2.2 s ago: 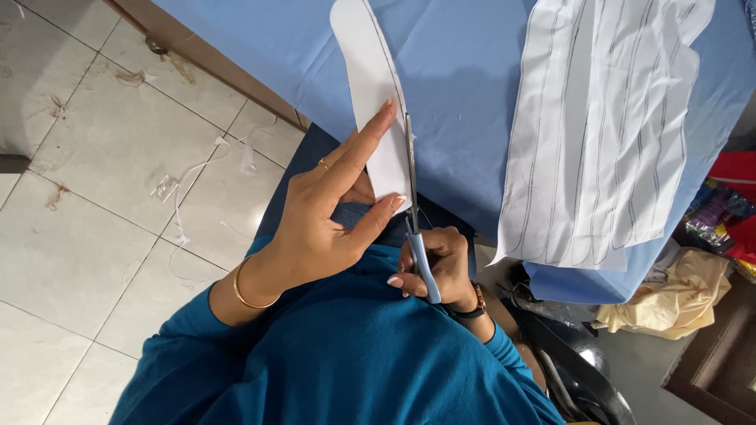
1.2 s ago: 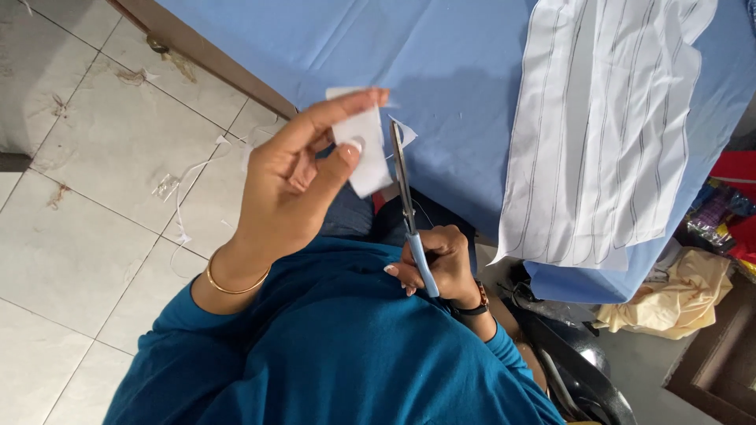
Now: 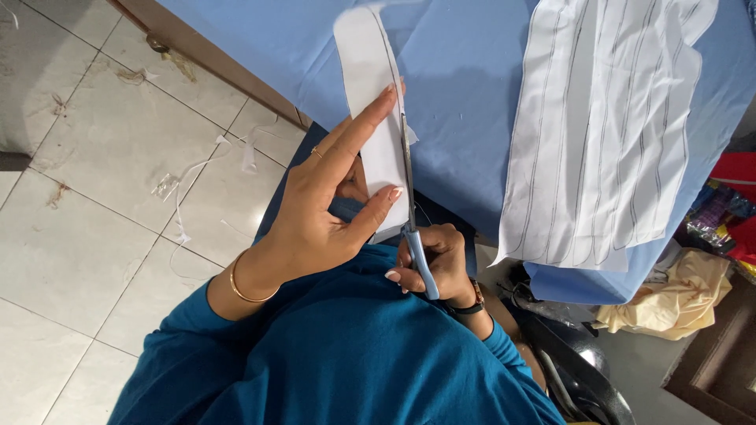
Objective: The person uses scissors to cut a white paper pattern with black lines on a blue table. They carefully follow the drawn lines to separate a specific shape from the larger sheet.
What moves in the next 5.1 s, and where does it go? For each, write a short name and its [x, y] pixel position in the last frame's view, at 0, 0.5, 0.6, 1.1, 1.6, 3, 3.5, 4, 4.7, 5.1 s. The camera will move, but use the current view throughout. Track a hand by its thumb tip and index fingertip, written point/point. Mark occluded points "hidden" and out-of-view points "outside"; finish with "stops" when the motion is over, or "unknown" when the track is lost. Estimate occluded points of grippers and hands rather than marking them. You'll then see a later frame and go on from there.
left hand: [395, 190]/[387, 107] [393, 188]/[388, 106] [394, 189]/[385, 108] [401, 209]/[388, 121] [398, 209]/[389, 121] [392, 176]/[387, 111] [390, 182]/[385, 115] [395, 191]/[395, 123] [396, 193]/[394, 123] [404, 200]/[397, 122]

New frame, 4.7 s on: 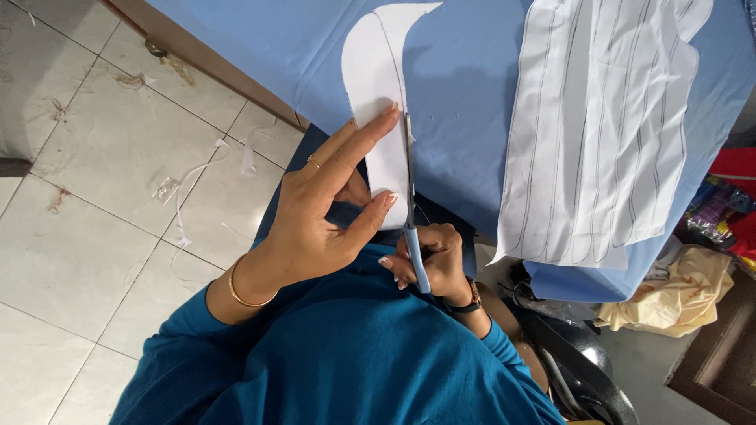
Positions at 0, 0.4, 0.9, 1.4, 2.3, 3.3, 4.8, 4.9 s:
blue-handled scissors: [410, 210] [410, 210] [414, 211] [411, 208] [421, 210] [435, 207] stops
curved white pattern strip: [382, 118] [380, 118] [389, 137] [385, 142] [404, 158] [426, 158] [433, 160] [433, 160]
left hand: [391, 194]/[387, 124] [398, 201]/[389, 123] [390, 190]/[395, 128] [389, 192]/[389, 124] [402, 208]/[404, 133] [414, 206]/[431, 132] [422, 203]/[437, 133] [422, 203]/[437, 133]
right hand: [379, 262]/[408, 267] [379, 260]/[409, 268] [384, 270]/[408, 266] [380, 257]/[409, 265] [387, 259]/[409, 266] [403, 267]/[420, 258] [403, 251]/[425, 257] [401, 250]/[428, 257]

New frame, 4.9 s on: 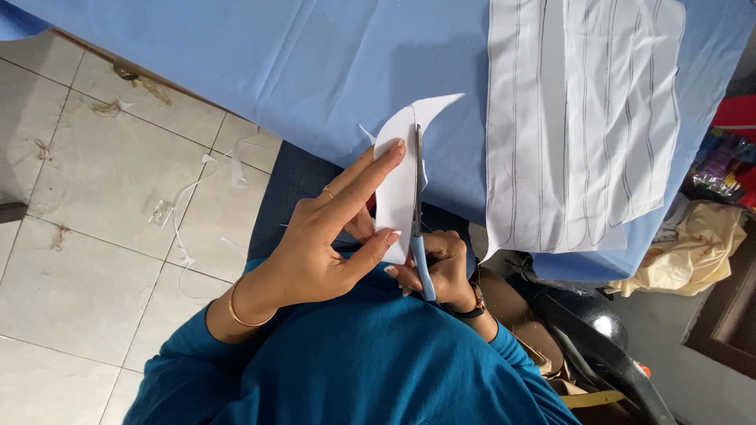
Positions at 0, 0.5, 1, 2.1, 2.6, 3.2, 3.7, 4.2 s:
blue-handled scissors: [417, 220] [423, 222] [423, 222] [430, 202] [416, 233] [376, 255] [505, 299] [504, 280]
curved white pattern strip: [397, 187] [398, 200] [399, 208] [336, 315] [396, 101] outside stops
thin white offcut with triangular tip: hidden hidden hidden [424, 109] [468, 142] [442, 136] [460, 201] [526, 244]
left hand: [392, 232]/[394, 162] [387, 242]/[400, 175] [387, 249]/[401, 179] [321, 389]/[393, 386] unknown
right hand: [385, 271]/[414, 273] [395, 281]/[414, 277] [395, 279]/[417, 278] [422, 253]/[438, 261] [412, 290]/[427, 299] [390, 311]/[412, 306] [515, 361]/[520, 339] [512, 342]/[521, 321]

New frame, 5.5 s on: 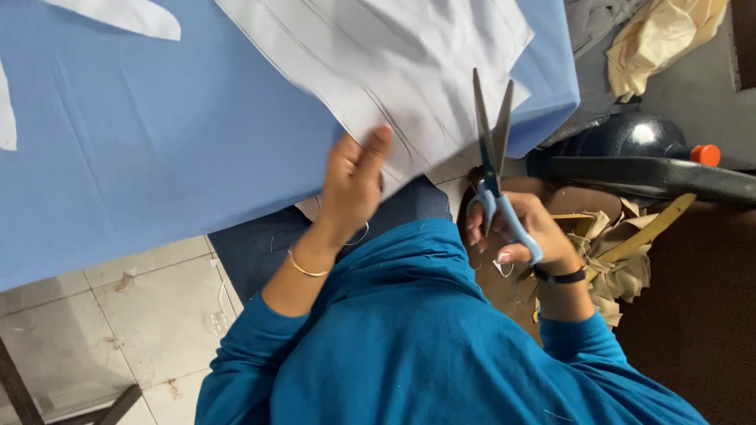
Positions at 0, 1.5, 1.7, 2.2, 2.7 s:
large white sheet with black lines: [390, 59] [396, 7] [397, 12] [396, 22] [399, 26]
left hand: [384, 133]/[387, 154] [492, 71]/[500, 49] [507, 78]/[514, 54] [511, 93]/[514, 73] [517, 95]/[515, 69]
right hand: [493, 263]/[471, 226] [465, 251]/[471, 234] [457, 247]/[466, 230] [454, 238]/[465, 231] [452, 233]/[462, 228]

